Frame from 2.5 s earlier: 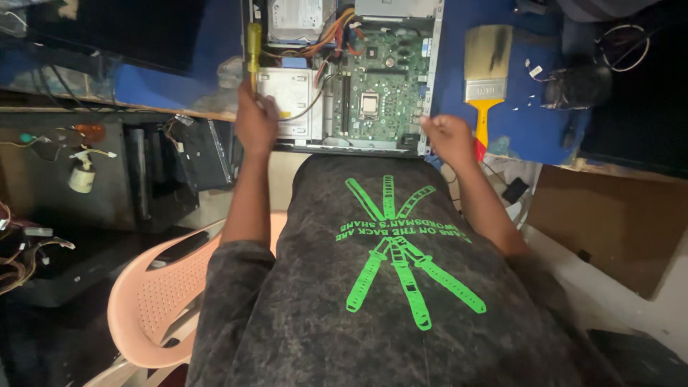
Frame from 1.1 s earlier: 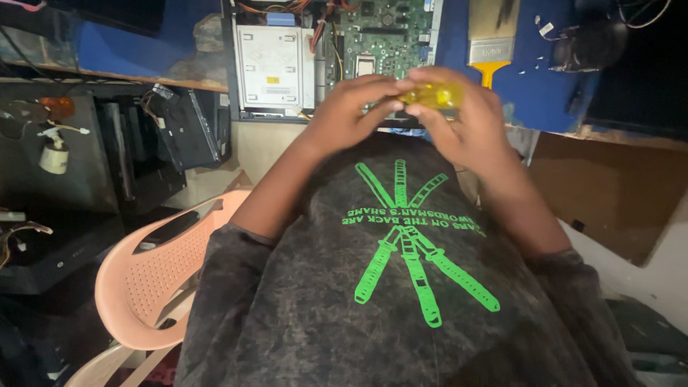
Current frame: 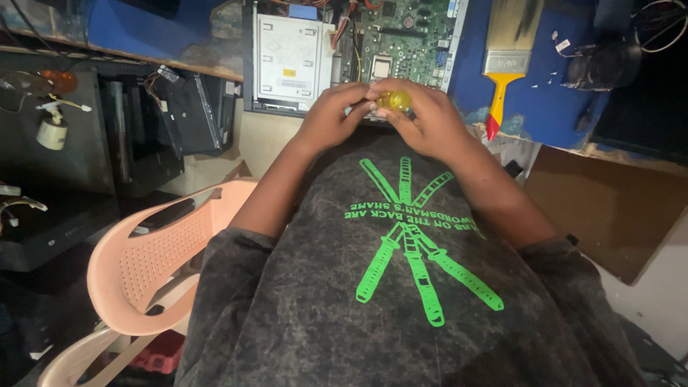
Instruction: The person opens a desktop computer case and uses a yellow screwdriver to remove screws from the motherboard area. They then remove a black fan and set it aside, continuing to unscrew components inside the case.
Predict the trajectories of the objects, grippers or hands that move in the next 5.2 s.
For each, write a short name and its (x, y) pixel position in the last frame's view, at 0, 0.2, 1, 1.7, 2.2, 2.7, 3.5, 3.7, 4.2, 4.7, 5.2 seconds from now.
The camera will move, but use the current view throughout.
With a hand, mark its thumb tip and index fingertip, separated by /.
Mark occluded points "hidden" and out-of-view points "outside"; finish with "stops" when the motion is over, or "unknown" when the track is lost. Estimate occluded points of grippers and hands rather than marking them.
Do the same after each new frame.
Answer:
yellow screwdriver: (393, 101) (393, 101) (391, 124) (416, 122) (419, 123) (428, 113) (413, 109) (409, 108) (415, 117) (388, 127) (362, 159)
left hand: (372, 107)/(374, 94) (373, 105)/(374, 92) (367, 136)/(373, 131) (399, 129)/(405, 119) (396, 122)/(410, 99) (403, 118)/(412, 105) (399, 113)/(406, 109) (406, 112)/(409, 97) (397, 116)/(405, 107) (381, 124)/(387, 112) (375, 142)/(384, 139)
right hand: (381, 113)/(377, 85) (380, 113)/(376, 85) (389, 123)/(392, 144) (416, 115)/(415, 133) (403, 111)/(409, 118) (398, 106)/(423, 100) (411, 101)/(414, 119) (402, 138)/(416, 108) (449, 114)/(424, 92) (431, 105)/(422, 103) (409, 110)/(397, 108)

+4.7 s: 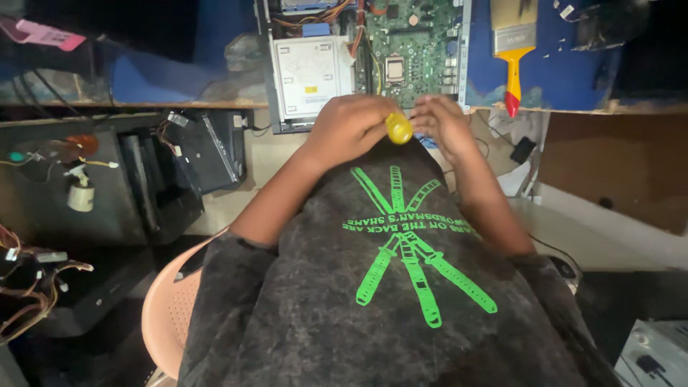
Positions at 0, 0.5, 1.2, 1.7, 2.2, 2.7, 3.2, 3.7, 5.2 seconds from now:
yellow screwdriver: (398, 127) (382, 161) (326, 143) (300, 146) (311, 118) (406, 84) (489, 78) (544, 96) (541, 117)
small silver screw: hidden (404, 116) (489, 96) (551, 82) stops
left hand: (390, 126)/(395, 112) (391, 143)/(400, 137) (366, 131)/(360, 123) (345, 131)/(337, 128) (352, 116)/(347, 108) (408, 110)/(406, 94) (372, 128)/(378, 114) (334, 122)/(340, 115) (382, 156)/(378, 152)
right hand: (430, 99)/(421, 100) (410, 109)/(397, 109) (513, 90)/(518, 88) (522, 93)/(531, 87) (523, 114)/(528, 113) (413, 120)/(429, 67) (479, 86)/(493, 61) (536, 97)/(564, 75) (530, 122)/(552, 104)

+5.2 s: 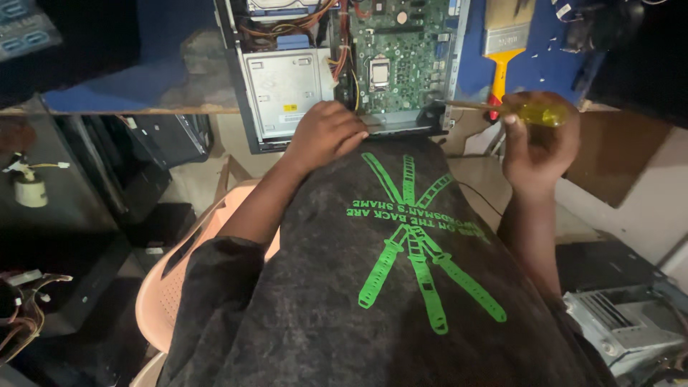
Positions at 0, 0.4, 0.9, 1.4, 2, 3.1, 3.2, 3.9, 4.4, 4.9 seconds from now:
yellow screwdriver: (523, 111) (532, 111) (550, 122) (482, 124) (452, 114) (454, 112) (454, 113) (450, 115) (446, 117) (427, 101)
left hand: (364, 136)/(359, 132) (367, 133)/(363, 129) (374, 123)/(379, 114) (371, 99)/(377, 93) (409, 102)/(418, 89) (422, 108)/(434, 100) (421, 107)/(433, 100) (416, 116)/(430, 106) (422, 108)/(422, 95) (412, 94)/(407, 81)
right hand: (512, 114)/(536, 99) (520, 117)/(545, 101) (536, 126)/(571, 111) (470, 129)/(492, 113) (444, 117)/(453, 102) (444, 116)/(454, 100) (444, 116)/(453, 98) (445, 132)/(443, 144) (430, 143)/(436, 125) (428, 125)/(425, 109)

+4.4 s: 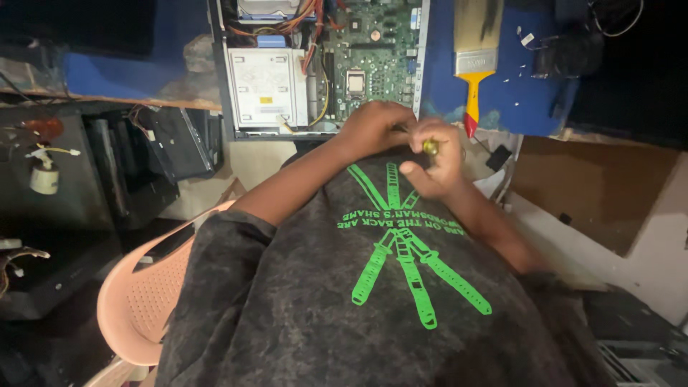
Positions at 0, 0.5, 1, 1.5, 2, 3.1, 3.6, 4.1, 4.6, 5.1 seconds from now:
yellow screwdriver: (429, 146) (411, 130) hidden hidden hidden (399, 118) (376, 124) (333, 150) (314, 161) (299, 149)
small silver screw: hidden hidden hidden hidden hidden hidden hidden hidden (410, 131) (466, 117)
left hand: (411, 142)/(411, 129) (401, 128)/(397, 116) (398, 117)/(398, 111) (390, 116)/(398, 104) (389, 123)/(393, 113) (386, 123)/(398, 110) (378, 129)/(392, 116) (367, 141)/(371, 129) (367, 153)/(370, 141) (350, 142)/(349, 134)
right hand: (403, 161)/(415, 149) (402, 143)/(403, 132) (408, 122)/(407, 125) (408, 107)/(401, 117) (403, 116)/(404, 130) (446, 110)/(430, 95) (457, 106)/(454, 106) (424, 110)/(415, 107) (406, 122)/(398, 118) (498, 93)/(505, 95)

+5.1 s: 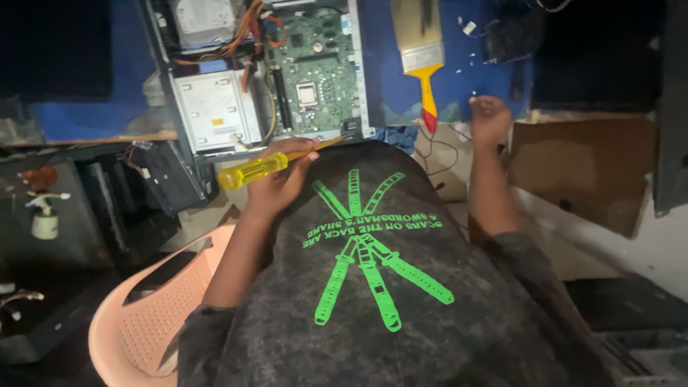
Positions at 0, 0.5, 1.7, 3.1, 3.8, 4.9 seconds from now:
yellow screwdriver: (261, 168) (256, 167) (251, 140) (412, 31) (407, 34) (390, 16)
small silver screw: (430, 114) (481, 96) stops
left hand: (314, 155)/(309, 147) (304, 151)/(301, 144) (292, 130)/(289, 123) (395, 51)/(394, 40) (392, 53)/(393, 44) (392, 38)/(387, 22)
right hand: (471, 87)/(479, 88) (483, 82)/(490, 83) (439, 123)/(445, 124) (391, 36)/outside (389, 43)/(390, 3) outside

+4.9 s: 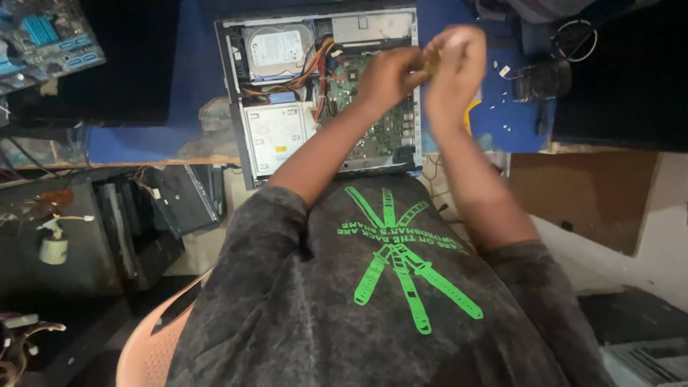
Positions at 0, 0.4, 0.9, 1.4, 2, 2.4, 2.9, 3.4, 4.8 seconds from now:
yellow screwdriver: (432, 61) (436, 61) (440, 61) (444, 60) (444, 61) (444, 61) (417, 62) (375, 58) (445, 60)
left hand: (425, 77)/(421, 64) (421, 75)/(424, 68) (420, 75)/(424, 68) (420, 86)/(427, 70) (422, 81)/(426, 71) (418, 83)/(424, 73) (413, 80)/(421, 66) (393, 77)/(394, 66) (427, 78)/(430, 66)
right hand: (453, 28)/(438, 43) (439, 20)/(427, 58) (440, 27)/(441, 60) (427, 47)/(432, 57) (451, 28)/(439, 61) (425, 59)/(432, 57) (457, 56)/(456, 52) (429, 123)/(429, 119) (434, 76)/(455, 40)

